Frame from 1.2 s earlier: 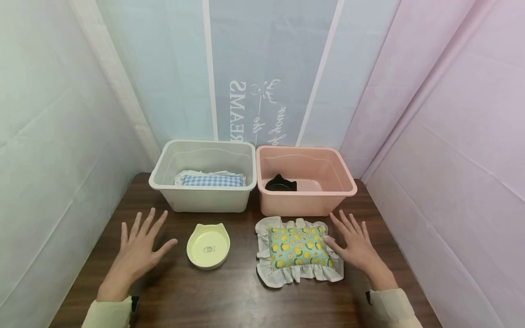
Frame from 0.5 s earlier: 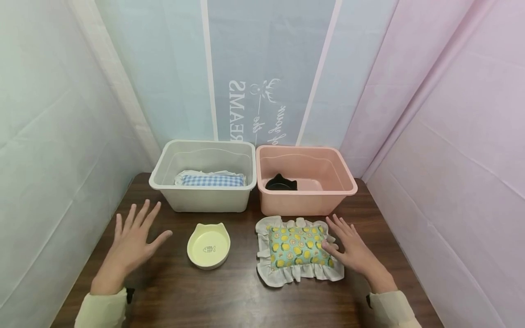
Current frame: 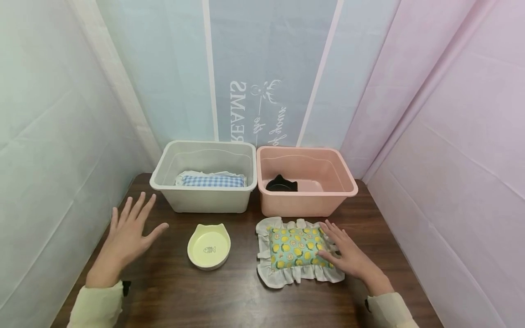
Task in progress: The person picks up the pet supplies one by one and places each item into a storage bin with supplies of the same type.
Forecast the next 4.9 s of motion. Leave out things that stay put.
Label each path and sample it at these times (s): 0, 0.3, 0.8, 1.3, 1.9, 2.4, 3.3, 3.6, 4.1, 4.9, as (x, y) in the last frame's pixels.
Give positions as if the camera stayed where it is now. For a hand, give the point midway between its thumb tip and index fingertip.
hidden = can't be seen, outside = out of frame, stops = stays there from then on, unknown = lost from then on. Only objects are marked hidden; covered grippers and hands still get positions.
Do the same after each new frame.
left hand: (160, 211) (159, 206) (159, 201) (161, 193) (166, 185) (168, 180) (170, 177) (171, 176) unknown

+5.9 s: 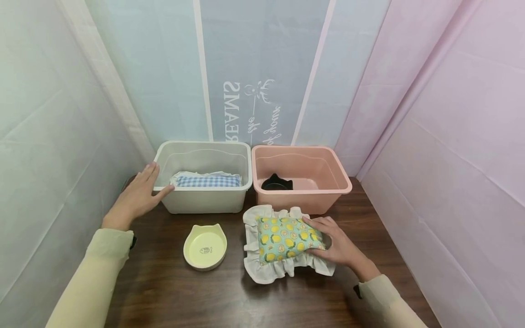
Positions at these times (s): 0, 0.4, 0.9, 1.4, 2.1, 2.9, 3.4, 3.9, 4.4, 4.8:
lemon-print pillow with white ruffles: (287, 238) (286, 234) (285, 229) (283, 221) (276, 203) (264, 187) (255, 178) (246, 169) (239, 164) (233, 161)
right hand: (310, 238) (310, 235) (310, 229) (311, 222) (303, 208) (288, 191) (277, 179) (268, 171) (260, 164) (253, 160)

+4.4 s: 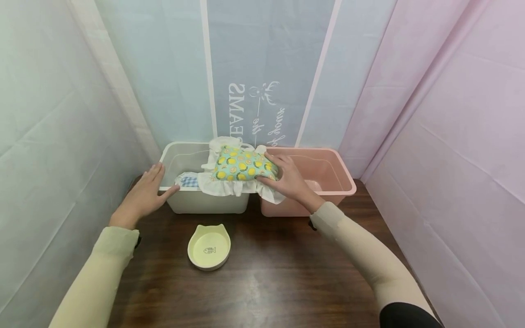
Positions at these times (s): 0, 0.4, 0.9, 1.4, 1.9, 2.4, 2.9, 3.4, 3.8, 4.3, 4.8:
lemon-print pillow with white ruffles: (244, 165) (237, 162) (231, 159) (225, 158) (218, 161) (214, 162) (210, 164) (207, 167) (207, 171) (210, 175) (210, 176)
right hand: (264, 165) (258, 162) (249, 158) (242, 157) (234, 158) (229, 158) (225, 160) (221, 163) (219, 166) (221, 170) (222, 171)

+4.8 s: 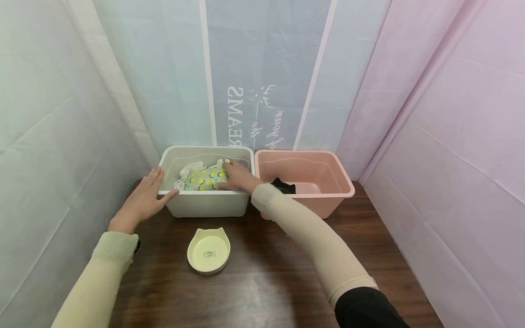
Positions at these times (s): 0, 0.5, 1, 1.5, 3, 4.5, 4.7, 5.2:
right hand: (221, 174) (221, 176) (225, 173) (229, 169) (261, 167) (298, 169) (303, 169) (314, 171)

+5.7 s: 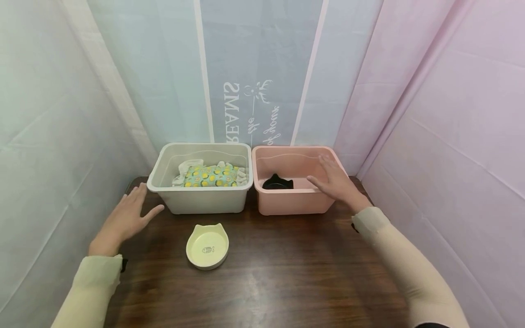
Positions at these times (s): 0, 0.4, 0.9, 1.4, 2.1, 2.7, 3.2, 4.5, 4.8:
left hand: (153, 195) (157, 202) (162, 210) (172, 218) (184, 229) (192, 241) (196, 248) (196, 260) (196, 261)
right hand: (318, 166) (324, 167) (330, 167) unknown

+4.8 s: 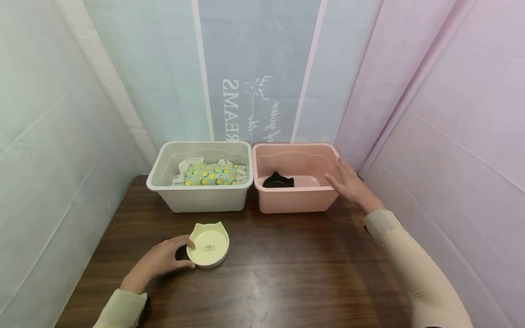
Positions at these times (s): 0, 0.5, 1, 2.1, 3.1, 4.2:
pale yellow cat-ear pet bowl: (208, 245) (209, 245) (210, 245) (224, 240) (241, 227) (257, 202)
left hand: (196, 261) (196, 261) (197, 261) (211, 255) (226, 244) (241, 218)

